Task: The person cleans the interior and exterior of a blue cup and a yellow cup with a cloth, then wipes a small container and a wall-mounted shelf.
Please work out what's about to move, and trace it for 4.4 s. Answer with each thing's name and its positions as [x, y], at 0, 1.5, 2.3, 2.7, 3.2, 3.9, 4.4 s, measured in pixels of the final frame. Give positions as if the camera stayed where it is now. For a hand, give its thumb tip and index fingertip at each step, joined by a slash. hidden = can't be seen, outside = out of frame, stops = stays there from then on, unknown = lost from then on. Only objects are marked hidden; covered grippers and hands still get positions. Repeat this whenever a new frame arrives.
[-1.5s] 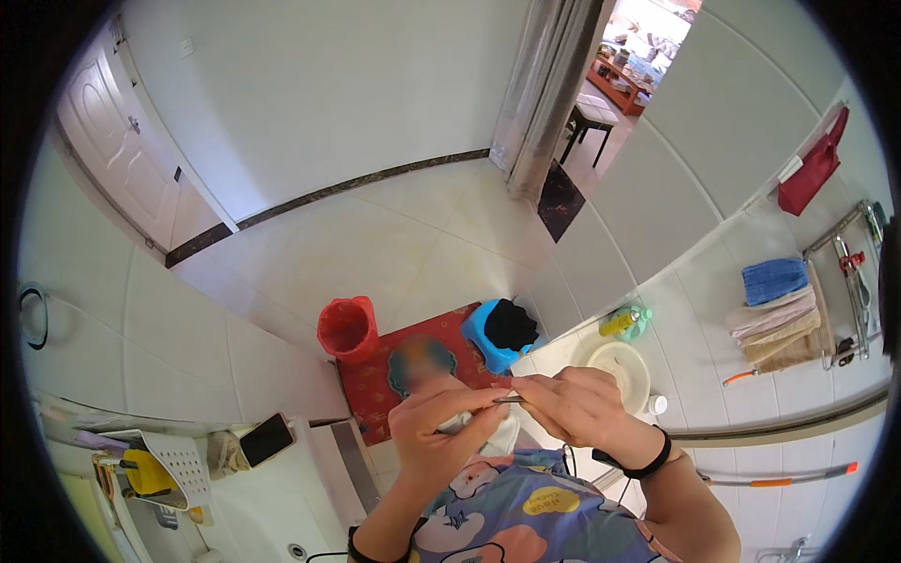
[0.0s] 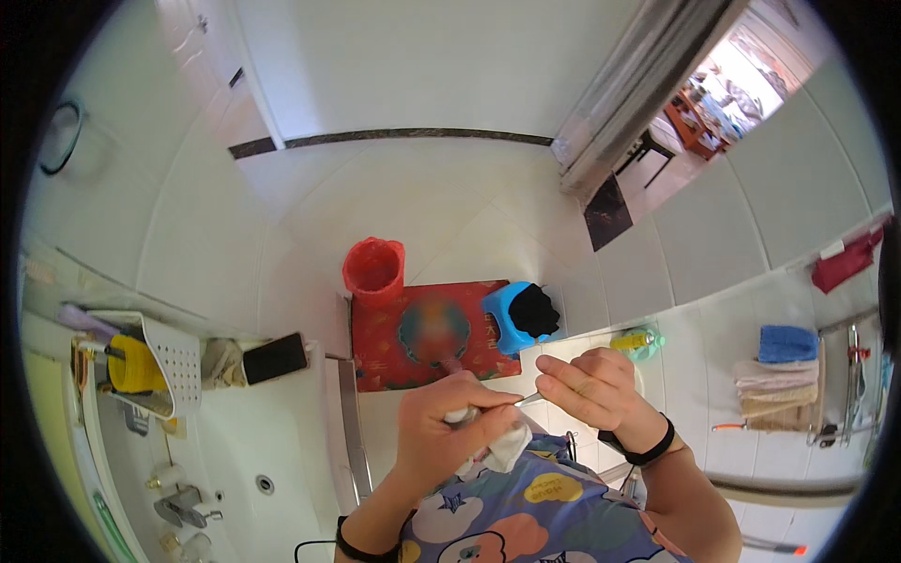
white cloth with purple stripes: [496, 441] [114, 504] hidden hidden hidden hidden hidden
left hand: [504, 414]/[508, 400] [87, 474]/[81, 465] unknown

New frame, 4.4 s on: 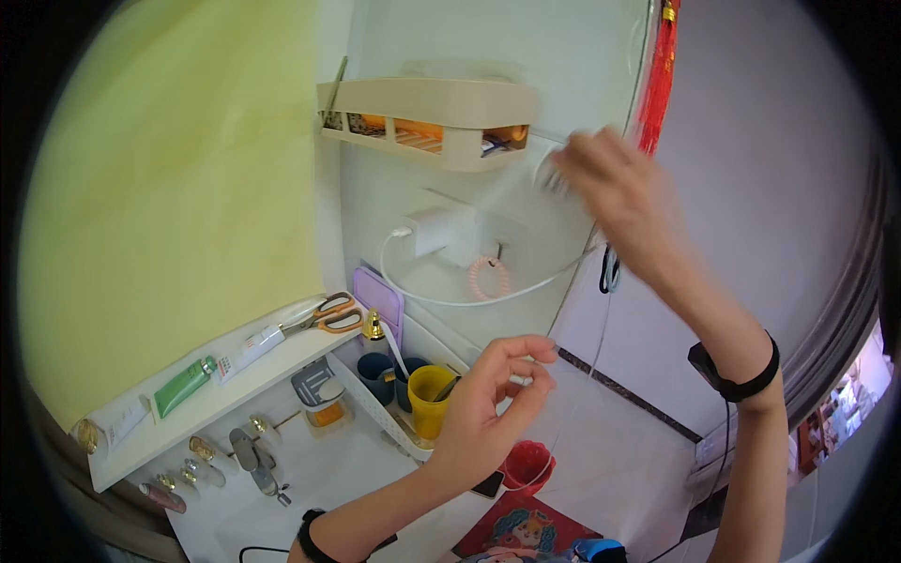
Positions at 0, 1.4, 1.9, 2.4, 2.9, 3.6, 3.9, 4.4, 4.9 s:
white cloth with purple stripes: [552, 170] [457, 182] [414, 157] [392, 219] [445, 379] [539, 444] [505, 450] [445, 516] outside
left hand: [542, 389]/[542, 340] [455, 192]/[448, 146] [407, 143]/[397, 127] [384, 215]/[377, 214] [447, 378]/[431, 367] [530, 479]/[520, 465] [523, 518]/[521, 506] outside/[485, 553] outside
right hand: [589, 181]/[582, 163] [549, 231]/[531, 224] [548, 235]/[523, 228] [537, 236]/[521, 231] [568, 299]/[548, 289] [545, 440]/[532, 425] [515, 439]/[500, 427] [449, 522]/[430, 510] outside

